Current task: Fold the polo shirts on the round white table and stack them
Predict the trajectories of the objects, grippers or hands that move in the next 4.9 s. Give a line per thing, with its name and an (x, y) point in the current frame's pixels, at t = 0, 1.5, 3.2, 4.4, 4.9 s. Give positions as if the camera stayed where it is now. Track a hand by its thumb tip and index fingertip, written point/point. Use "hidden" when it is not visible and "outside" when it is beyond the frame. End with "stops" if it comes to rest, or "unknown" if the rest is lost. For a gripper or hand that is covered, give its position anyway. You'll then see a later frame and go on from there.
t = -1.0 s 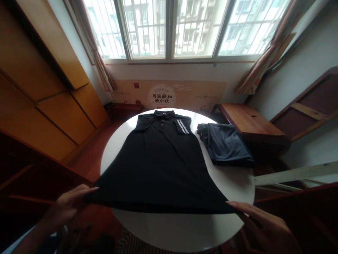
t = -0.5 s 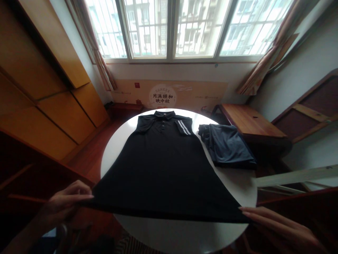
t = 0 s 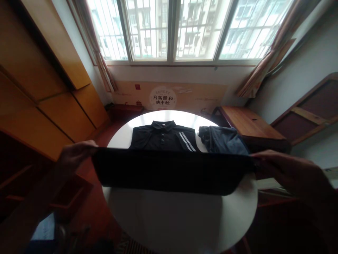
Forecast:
black polo shirt with white stripes: (168, 161) (165, 147) (154, 169) (182, 166) (182, 165)
left hand: (95, 150)/(95, 149) (146, 134)/(146, 133) (120, 148)/(120, 152) (209, 173)/(205, 153) (192, 192)/(202, 175)
right hand: (268, 172)/(258, 163) (183, 144)/(185, 142) (154, 151)/(152, 152) unknown

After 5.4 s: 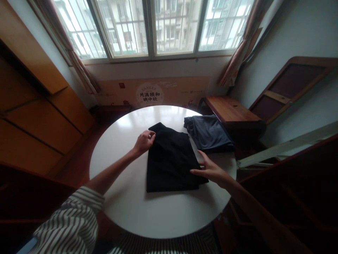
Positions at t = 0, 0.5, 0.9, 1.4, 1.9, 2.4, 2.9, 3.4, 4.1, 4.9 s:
left hand: (158, 137)/(158, 135) (162, 137)/(162, 131) (160, 139)/(158, 138) (147, 187)/(157, 184) (148, 189)/(147, 194) (150, 193)/(146, 200) (166, 186)/(173, 180) (170, 177)/(170, 178) (169, 135)/(167, 130) (141, 195)/(149, 187)
right hand: (191, 170)/(198, 151) (190, 175)/(195, 155) (189, 176)/(189, 162) (191, 164)/(192, 152) (160, 129)/(160, 129) (152, 125)/(155, 125) (170, 134)/(168, 133) (175, 147)/(178, 138) (176, 147)/(179, 139) (198, 194)/(186, 185)

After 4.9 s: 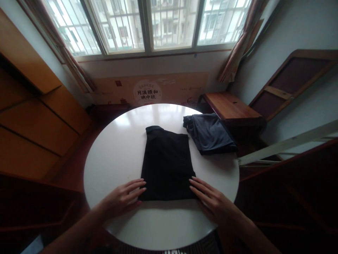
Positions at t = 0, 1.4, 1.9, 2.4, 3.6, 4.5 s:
black polo shirt with white stripes: (167, 165) (168, 152) (165, 153) (165, 153) (160, 160) (165, 167)
left hand: (139, 201)/(147, 192) (148, 136)/(145, 142) (162, 152)/(166, 146) (147, 172)/(153, 152) (157, 137)/(157, 139) (159, 162)/(161, 157)
right hand: (199, 199)/(187, 190) (179, 141)/(181, 131) (164, 153)/(162, 141) (175, 170)/(175, 149) (172, 155)/(174, 149) (175, 156)/(177, 150)

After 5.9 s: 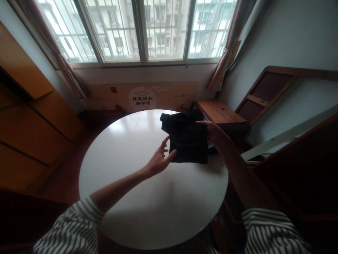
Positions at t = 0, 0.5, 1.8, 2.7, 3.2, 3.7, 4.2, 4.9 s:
black polo shirt with white stripes: (187, 139) (205, 133) (203, 135) (199, 134) stops
left hand: (177, 152)/(170, 137) (204, 153)/(202, 141) (209, 161)/(208, 147) (147, 144)/(150, 146) (151, 153)/(153, 142) (153, 167)/(153, 144) stops

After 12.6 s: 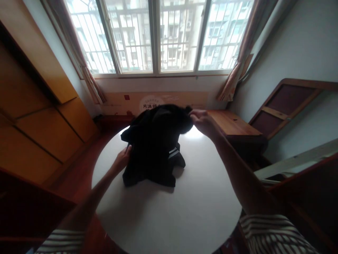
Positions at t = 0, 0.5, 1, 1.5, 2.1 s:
black polo shirt with white stripes: (154, 147) (156, 158) (152, 158) (151, 155) (130, 137)
left hand: (132, 146)/(134, 151) (145, 146)/(145, 145) (136, 157)/(137, 159) (141, 176)/(135, 152) (135, 150)/(117, 138)
right hand: (189, 114)/(186, 121) (169, 168)/(174, 141) (157, 149)/(155, 136) (157, 172)/(156, 150) (140, 141)/(135, 133)

